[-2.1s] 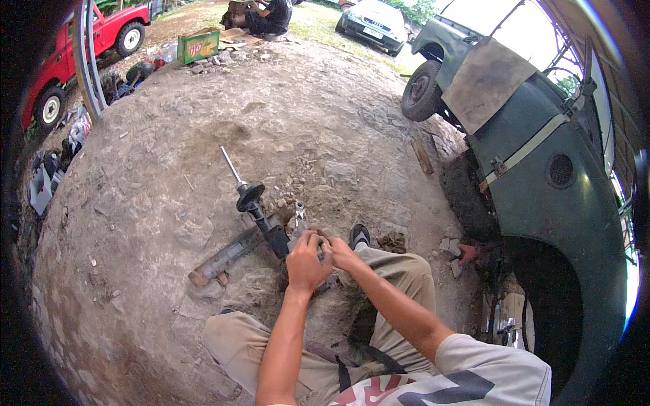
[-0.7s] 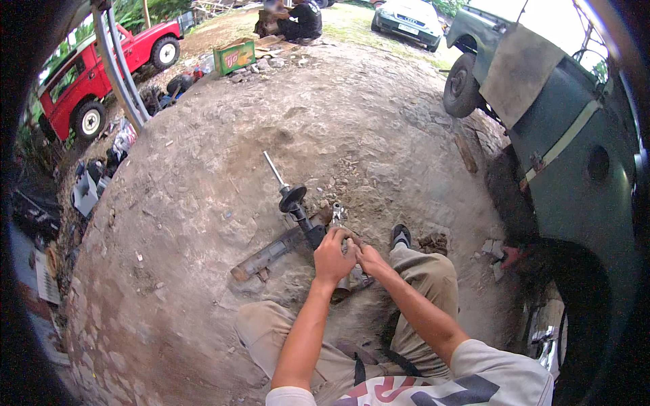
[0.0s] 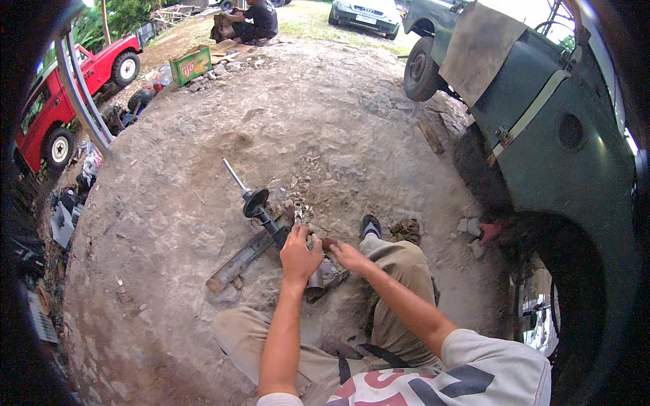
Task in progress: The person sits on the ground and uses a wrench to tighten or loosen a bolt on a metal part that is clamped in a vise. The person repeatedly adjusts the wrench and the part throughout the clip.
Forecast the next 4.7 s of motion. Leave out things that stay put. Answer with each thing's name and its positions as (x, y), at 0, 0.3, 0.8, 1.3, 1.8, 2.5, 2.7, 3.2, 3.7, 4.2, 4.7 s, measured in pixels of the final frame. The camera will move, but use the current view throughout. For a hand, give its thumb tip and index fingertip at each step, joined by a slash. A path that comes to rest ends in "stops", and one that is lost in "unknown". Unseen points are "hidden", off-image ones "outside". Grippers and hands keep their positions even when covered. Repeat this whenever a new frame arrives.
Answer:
reddish-brown sandpaper piece: (328, 244) (328, 252) (327, 248) (328, 249) (324, 246) (332, 248) (333, 257) (305, 251) (309, 251) (304, 248) (317, 237)
left hand: (315, 236)/(311, 232) (314, 245)/(309, 240) (315, 242)/(310, 238) (312, 243)/(309, 240) (316, 243)/(312, 238) (321, 245)/(317, 239) (321, 251)/(315, 243) (305, 259)/(296, 240) (315, 256)/(307, 239) (314, 257)/(309, 244) (321, 250)/(313, 239)
right hand: (329, 242)/(331, 244) (322, 253)/(323, 254) (324, 252)/(322, 248) (325, 252)/(320, 246) (320, 250)/(316, 246) (322, 247)/(318, 253) (323, 249)/(320, 256) (310, 247)/(307, 245) (315, 249)/(310, 251) (309, 244)/(304, 248) (311, 238)/(308, 244)

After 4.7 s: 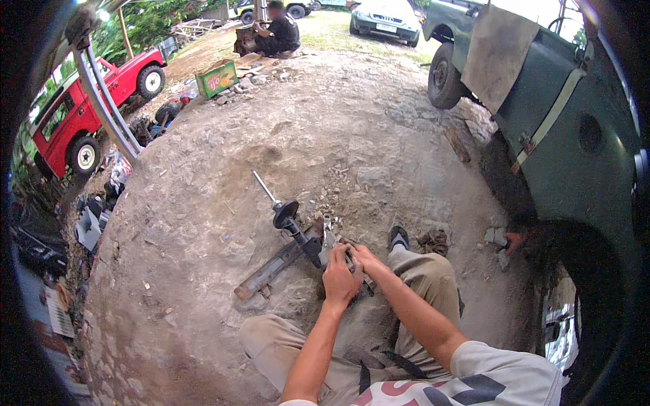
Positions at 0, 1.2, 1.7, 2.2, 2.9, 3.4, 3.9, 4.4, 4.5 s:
silver metal part: (330, 242) (329, 242) (330, 242) (328, 242) (326, 242) (321, 240) (309, 245) (315, 242) (321, 239)
reddish-brown sandpaper piece: (347, 247) (356, 247) (339, 259) (350, 255) (347, 270) (349, 251) (345, 267) (338, 254) (341, 249)
left hand: (351, 260)/(344, 249) (331, 257)/(327, 246) (328, 258)/(326, 247) (332, 257)/(329, 247) stops
right hand: (342, 248)/(339, 253) (360, 249)/(360, 252) (338, 256)/(337, 258) (358, 252)/(357, 254) (347, 263)/(347, 263) (350, 251)/(351, 255) (344, 253)/(348, 259) (329, 253)/(331, 254) (333, 248)/(334, 251)

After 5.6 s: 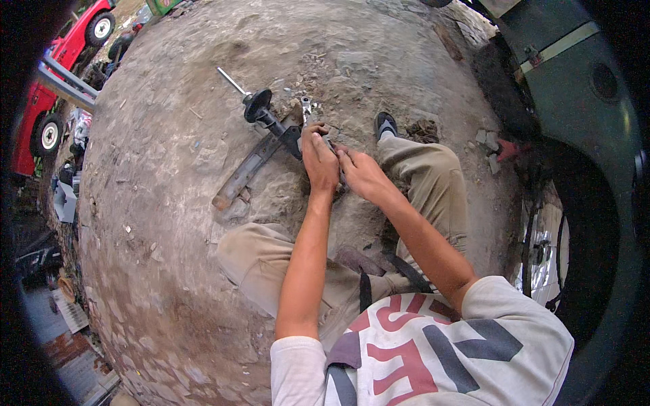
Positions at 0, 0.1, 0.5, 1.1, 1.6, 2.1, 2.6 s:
reddish-brown sandpaper piece: (336, 151) (337, 146) (349, 146) (345, 151) (378, 141) (346, 159) (349, 155)
right hand: (340, 151)/(335, 151) (343, 153)/(337, 147) (365, 150)/(356, 142) (354, 159)/(348, 147) (395, 140)/(387, 140) (352, 173)/(349, 157) (357, 166)/(350, 151)

